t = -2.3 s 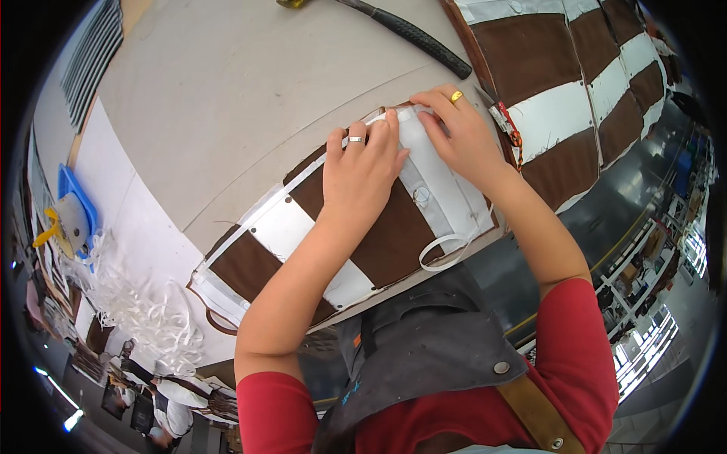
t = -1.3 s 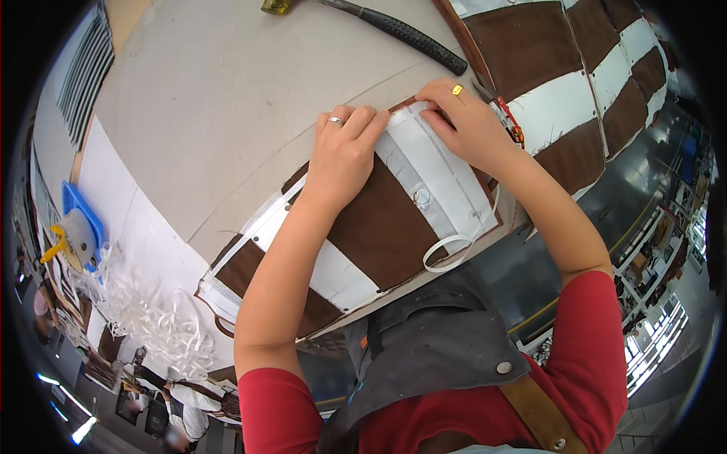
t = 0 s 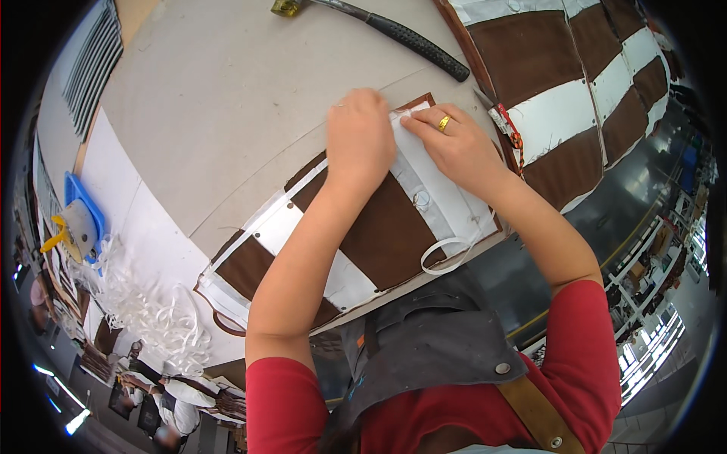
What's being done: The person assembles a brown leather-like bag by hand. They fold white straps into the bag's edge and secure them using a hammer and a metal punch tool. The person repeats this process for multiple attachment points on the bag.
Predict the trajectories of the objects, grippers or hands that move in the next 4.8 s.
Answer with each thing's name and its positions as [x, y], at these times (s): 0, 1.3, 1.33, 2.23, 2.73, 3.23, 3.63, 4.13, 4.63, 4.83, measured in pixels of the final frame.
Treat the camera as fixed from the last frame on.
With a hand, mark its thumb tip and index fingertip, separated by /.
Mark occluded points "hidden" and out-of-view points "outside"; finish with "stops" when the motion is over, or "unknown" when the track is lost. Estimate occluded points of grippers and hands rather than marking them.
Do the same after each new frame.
brown and white striped bag panel: [334, 239] [330, 243] [330, 243] [325, 244] [325, 247] [321, 248] [324, 245] [324, 245] [327, 242] [330, 242]
left hand: [382, 106]/[373, 103] [393, 158]/[404, 136] [394, 158]/[404, 137] [395, 164]/[403, 136] [398, 165]/[406, 136] [399, 178]/[400, 154] [379, 175]/[376, 150] [395, 164]/[383, 128] [406, 152]/[395, 120] [391, 128]/[384, 105]
right hand: [426, 137]/[410, 121] [414, 104]/[412, 96] [411, 103]/[411, 96] [415, 123]/[402, 112] [415, 119]/[406, 112] [406, 145]/[398, 136] [396, 118]/[400, 112] [393, 118]/[396, 110] [432, 109]/[427, 96] [424, 107]/[413, 99]

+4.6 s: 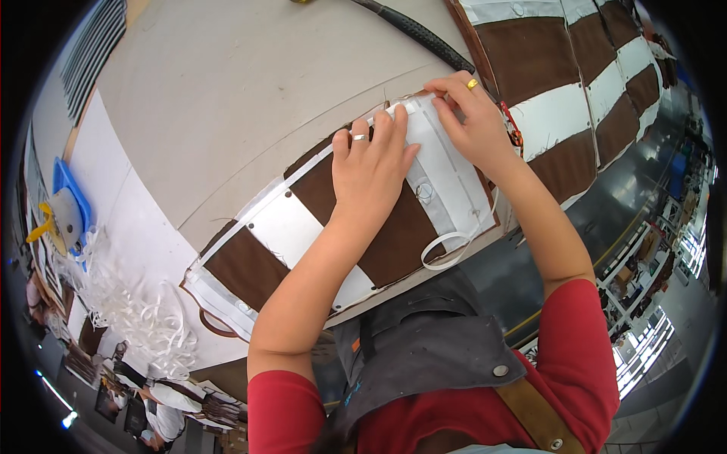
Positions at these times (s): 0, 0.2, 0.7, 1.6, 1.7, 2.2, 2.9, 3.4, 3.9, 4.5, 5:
long white tape strip: [290, 180] [290, 181] [293, 177] [290, 181] [289, 181] [287, 182] [272, 196] [278, 193] [278, 192] [287, 183] [270, 198]
left hand: [407, 145]/[399, 112] [394, 120]/[389, 96] [383, 115]/[400, 105] [375, 119]/[381, 106] [373, 121]/[383, 110] [369, 128]/[391, 109] [358, 128]/[366, 113] [355, 131]/[376, 117] [351, 138]/[382, 114] [358, 144]/[388, 115] [345, 138]/[347, 120]
right hand: [436, 103]/[431, 90] [428, 101]/[417, 91] [432, 105]/[416, 99] [425, 111]/[408, 94] [425, 110]/[404, 94] [429, 117]/[409, 101] [409, 122]/[394, 99] [410, 117]/[392, 104] [409, 121]/[402, 112] [414, 120]/[401, 104] [401, 123]/[389, 106]

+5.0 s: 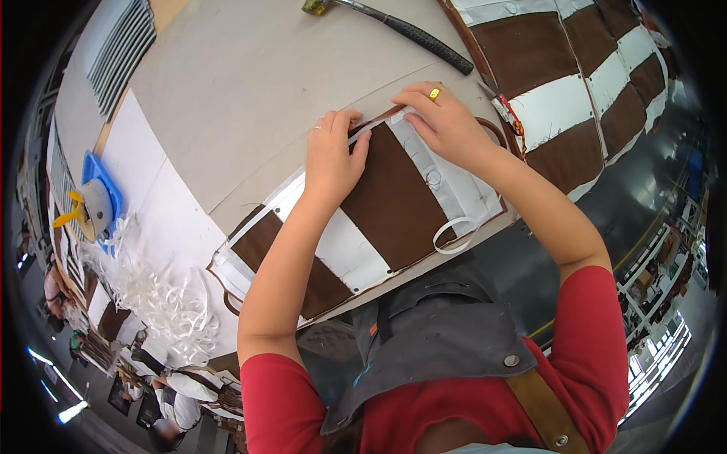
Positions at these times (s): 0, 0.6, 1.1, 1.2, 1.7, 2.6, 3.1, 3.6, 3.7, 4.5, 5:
brown and white striped bag panel: [341, 219] [339, 224] [336, 230] [335, 230] [334, 232] [338, 230] [337, 229] [335, 229] [335, 229] [333, 227] [329, 229]
long white tape strip: [295, 185] [295, 188] [285, 196] [283, 197] [275, 203] [277, 202] [307, 174] [305, 176] [306, 176] [306, 177] [292, 187]
left hand: [362, 133]/[363, 116] [353, 144]/[371, 122] [339, 150]/[352, 135] [335, 154]/[348, 137] [326, 160]/[328, 141] [327, 132]/[321, 130] [378, 183]/[374, 159] [383, 182]/[376, 162] [384, 182]/[376, 160] [381, 188]/[368, 161] [353, 172]/[342, 156]
right hand: [411, 118]/[399, 103] [403, 123]/[386, 113] [390, 137]/[364, 126] [392, 139]/[368, 127] [377, 149]/[351, 137] [385, 147]/[371, 136] [381, 132]/[369, 124] [376, 134]/[363, 127] [377, 136]/[362, 129] [392, 148]/[354, 140] [388, 133]/[362, 116]

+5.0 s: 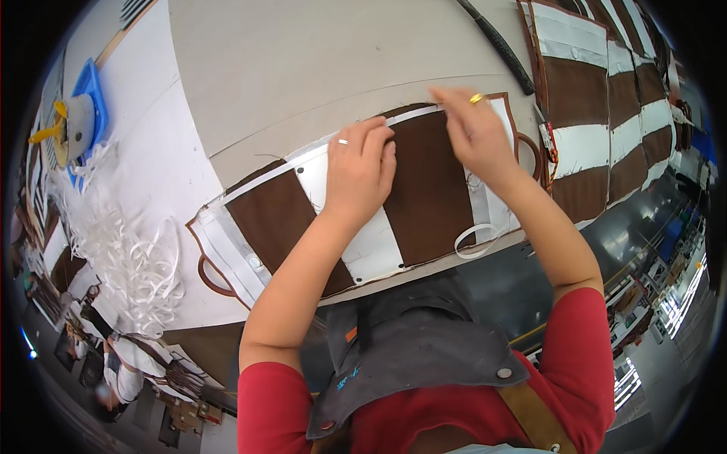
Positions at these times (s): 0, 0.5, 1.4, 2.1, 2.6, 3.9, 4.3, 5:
long white tape strip: [323, 149] [325, 149] [325, 149] [308, 157] [283, 168] [267, 176] stops
left hand: [394, 151]/[391, 130] [393, 120]/[406, 113] [388, 124]/[416, 107] [366, 138]/[394, 121] [351, 137]/[361, 124] [329, 149]/[354, 134] [333, 144]/[358, 129] [335, 146]/[356, 130]
right hand: [442, 123]/[427, 97] [439, 116]/[428, 110] [443, 122]/[434, 101] [428, 131]/[409, 107] [415, 142]/[392, 118] [391, 139]/[371, 127] [386, 135]/[371, 126] [368, 142]/[356, 117]

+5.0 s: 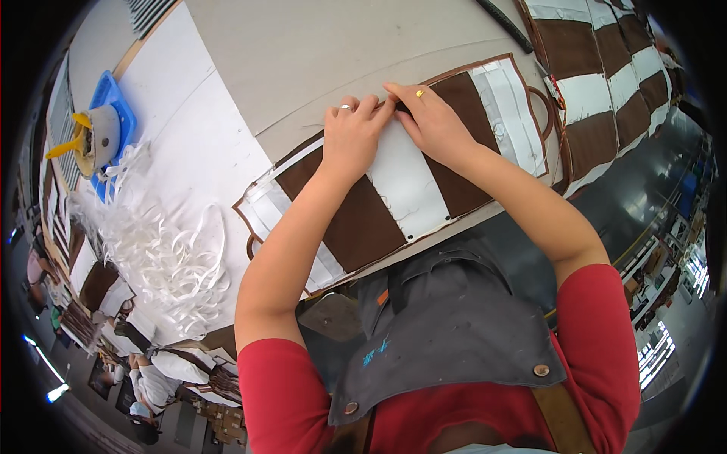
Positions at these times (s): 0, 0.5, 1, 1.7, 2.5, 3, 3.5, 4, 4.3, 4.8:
brown and white striped bag panel: [406, 174] [403, 173] [401, 177] [403, 181] [402, 180] [402, 181] [403, 179] [400, 179] [399, 176] [384, 183]
long white tape strip: [315, 146] [299, 157] [345, 125] [333, 133] hidden hidden hidden hidden hidden hidden
left hand: [369, 118]/[388, 101] [358, 124]/[368, 112] [344, 129]/[345, 114] [325, 140]/[322, 126] [316, 149]/[335, 131] [314, 146]/[329, 127] [298, 158]/[308, 146] [287, 172]/[299, 154] [287, 172]/[299, 154] [278, 172]/[280, 163]
right hand: [402, 107]/[388, 86] [405, 112]/[385, 100] [389, 118]/[369, 108] [352, 130]/[339, 120] [359, 133]/[343, 125] [351, 130]/[334, 118] [350, 141]/[327, 133] [328, 154]/[308, 148] [357, 133]/[338, 129] [310, 155]/[292, 155]

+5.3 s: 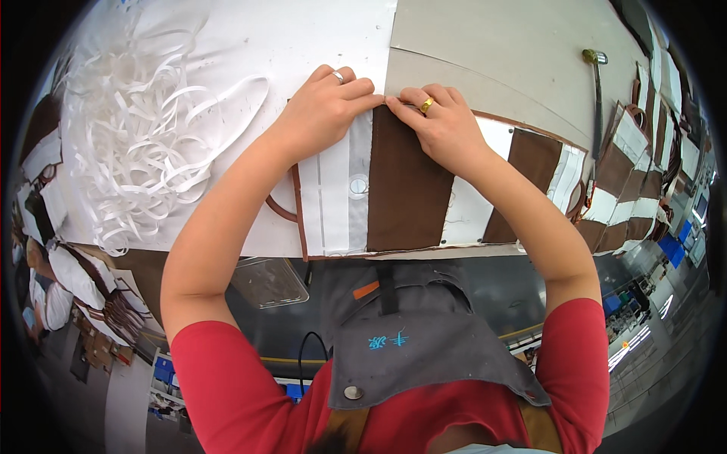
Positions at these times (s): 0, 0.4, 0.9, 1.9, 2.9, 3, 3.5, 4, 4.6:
brown and white striped bag panel: [468, 185] [469, 183] [471, 181] [467, 181] [460, 180] stops
left hand: [351, 103]/[377, 97] [349, 105]/[390, 98] [379, 120]/[410, 102] [327, 99]/[331, 91] [314, 127]/[322, 105] [321, 141]/[321, 116] [334, 141]/[325, 110] [329, 151]/[315, 117] [328, 150]/[316, 111]
right hand: [416, 112]/[393, 101] [433, 118]/[411, 104] [459, 123]/[447, 105] [377, 105]/[370, 89] [365, 110]/[352, 98] [354, 108]/[345, 93] [344, 101]/[336, 94] [347, 108]/[327, 102] [355, 114]/[337, 99]

